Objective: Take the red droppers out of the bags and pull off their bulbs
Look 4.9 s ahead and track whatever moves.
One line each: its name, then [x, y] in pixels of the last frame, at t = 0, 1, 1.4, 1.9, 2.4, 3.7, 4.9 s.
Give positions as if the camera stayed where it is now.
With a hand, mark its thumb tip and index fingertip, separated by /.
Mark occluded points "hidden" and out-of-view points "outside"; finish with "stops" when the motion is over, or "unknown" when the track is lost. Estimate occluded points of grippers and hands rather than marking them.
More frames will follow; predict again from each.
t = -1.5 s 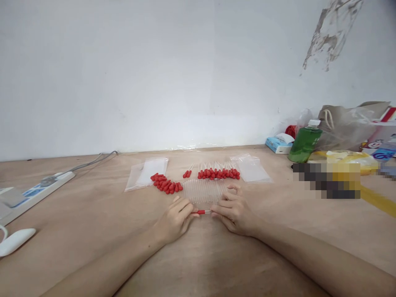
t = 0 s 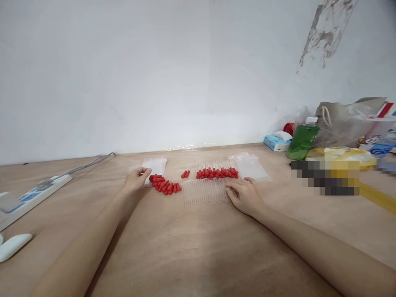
red dropper bulb: [184, 175] [192, 187] [198, 194] [218, 198] [214, 208] [237, 179] [240, 185]
clear dropper tube: hidden hidden [198, 178] [206, 192] [205, 208] [186, 181] [183, 194]
right hand: [231, 188]/[226, 187] [227, 188]/[226, 181] [220, 194]/[218, 192] [217, 201]/[214, 199] [216, 209]/[214, 207] [241, 183]/[237, 178] [240, 185]/[240, 185]

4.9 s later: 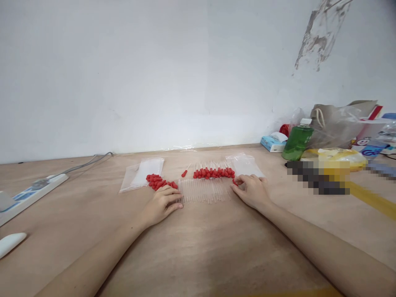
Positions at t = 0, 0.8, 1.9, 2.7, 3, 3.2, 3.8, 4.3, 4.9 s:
red dropper bulb: [184, 173] hidden hidden [207, 215] [220, 192] [227, 176] [231, 181] stops
clear dropper tube: hidden hidden [200, 201] [198, 217] [179, 199] [179, 185] [181, 189] hidden hidden
right hand: [235, 184]/[236, 184] [238, 179]/[238, 183] [215, 202]/[209, 200] [212, 218]/[215, 220] [222, 197]/[220, 199] [231, 181]/[225, 175] [231, 181]/[232, 183] [230, 185]/[230, 183] [231, 186]/[229, 179]

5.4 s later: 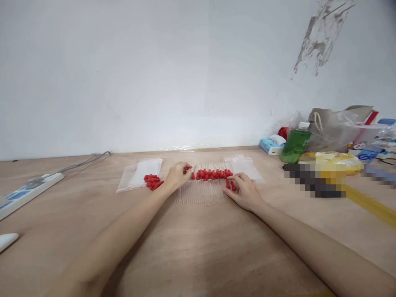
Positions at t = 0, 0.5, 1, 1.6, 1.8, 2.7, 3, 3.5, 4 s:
red dropper bulb: [186, 168] [204, 202] [214, 200] [213, 209] [232, 176] [230, 183] hidden hidden hidden
clear dropper tube: hidden [206, 185] [205, 202] [202, 210] [182, 185] [179, 193] hidden hidden hidden
left hand: [190, 171]/[192, 171] [200, 221]/[207, 218] [198, 206]/[203, 199] [192, 209]/[196, 209] [174, 193]/[181, 186] [187, 199]/[189, 192] [183, 204]/[190, 195] [198, 182]/[198, 175] [199, 170]/[199, 170]
right hand: [227, 188]/[227, 180] [204, 205]/[202, 210] [218, 202]/[212, 199] [218, 206]/[215, 207] [234, 183]/[229, 179] [229, 187]/[231, 179] [233, 187]/[229, 182] [231, 187]/[230, 179] [234, 182]/[232, 179]

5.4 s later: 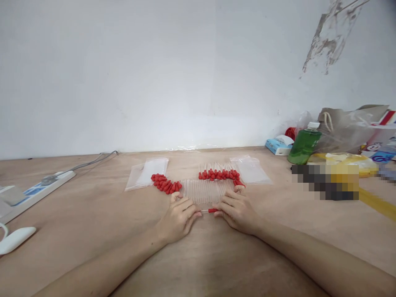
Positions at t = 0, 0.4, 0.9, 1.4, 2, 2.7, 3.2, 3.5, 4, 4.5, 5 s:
red dropper bulb: [212, 210] [213, 211] [213, 215] [213, 217] [227, 191] [240, 181] [241, 184] hidden hidden hidden hidden
clear dropper tube: [203, 211] [203, 213] [203, 216] [203, 217] [183, 188] [186, 189] hidden hidden hidden hidden hidden
red dropper bulb: hidden hidden hidden hidden hidden hidden hidden hidden [230, 173] [226, 170] [215, 197]
left hand: [199, 212]/[200, 213] [198, 214]/[200, 215] [197, 218]/[200, 218] [197, 219]/[200, 220] [174, 196]/[181, 190] [190, 195]/[190, 190] [189, 201]/[190, 193] [190, 195]/[191, 189] [187, 195]/[190, 193] [184, 195]/[188, 194] [194, 201]/[197, 193]
right hand: [216, 211]/[215, 209] [217, 213]/[220, 211] [219, 214]/[220, 215] [221, 218]/[222, 221] [233, 194]/[227, 191] [241, 179]/[242, 182] [232, 182]/[236, 184] [233, 183]/[234, 184] [230, 171]/[233, 175] [228, 165]/[230, 173] [221, 198]/[220, 199]

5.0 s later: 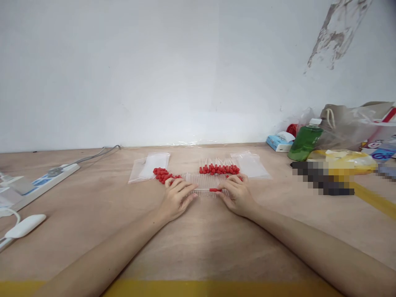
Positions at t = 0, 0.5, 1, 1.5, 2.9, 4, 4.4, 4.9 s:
red dropper bulb: [215, 190] [213, 198] [231, 177] [235, 176] hidden hidden hidden hidden
clear dropper tube: [202, 190] [202, 198] [189, 183] [189, 178] [194, 183] hidden hidden hidden
red dropper bulb: hidden hidden hidden hidden [226, 169] [215, 186] [212, 195] [210, 199]
clear dropper tube: hidden hidden hidden hidden hidden [202, 186] [204, 195] [202, 199]
left hand: [194, 193]/[198, 186] [196, 199]/[198, 199] [180, 188]/[186, 185] [187, 182]/[191, 184] [191, 195]/[196, 185] [193, 194]/[197, 179] [198, 196]/[204, 194] [197, 198]/[198, 198]
right hand: [220, 191]/[220, 192] [215, 197]/[216, 198] [233, 181]/[229, 179] [234, 173]/[236, 174] [224, 168]/[224, 169] [220, 185]/[217, 185] [213, 197]/[212, 195] [216, 200]/[214, 201]

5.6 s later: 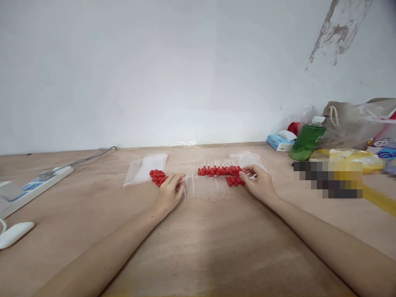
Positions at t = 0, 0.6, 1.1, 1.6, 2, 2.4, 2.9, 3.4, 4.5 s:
clear dropper tube: [185, 179] [187, 187] hidden hidden hidden hidden hidden hidden hidden
red dropper bulb: hidden hidden hidden [224, 168] [227, 172] [213, 200] [212, 204] [228, 192] [237, 177]
clear dropper tube: hidden hidden hidden hidden [215, 168] [203, 200] [204, 204] [184, 191] [187, 187]
left hand: [182, 181]/[187, 176] [193, 199]/[192, 186] [187, 200]/[189, 189] [189, 198]/[189, 192] [186, 190]/[186, 177] [198, 203]/[203, 198] [202, 204]/[202, 204] [184, 194]/[186, 194] [194, 200]/[190, 183]
right hand: [242, 172]/[241, 170] [237, 174]/[239, 177] [228, 171]/[230, 172] [221, 165]/[223, 172] [226, 172]/[225, 173] [219, 202]/[214, 198] [216, 204]/[215, 204] [228, 194]/[225, 196] [232, 176]/[233, 176]

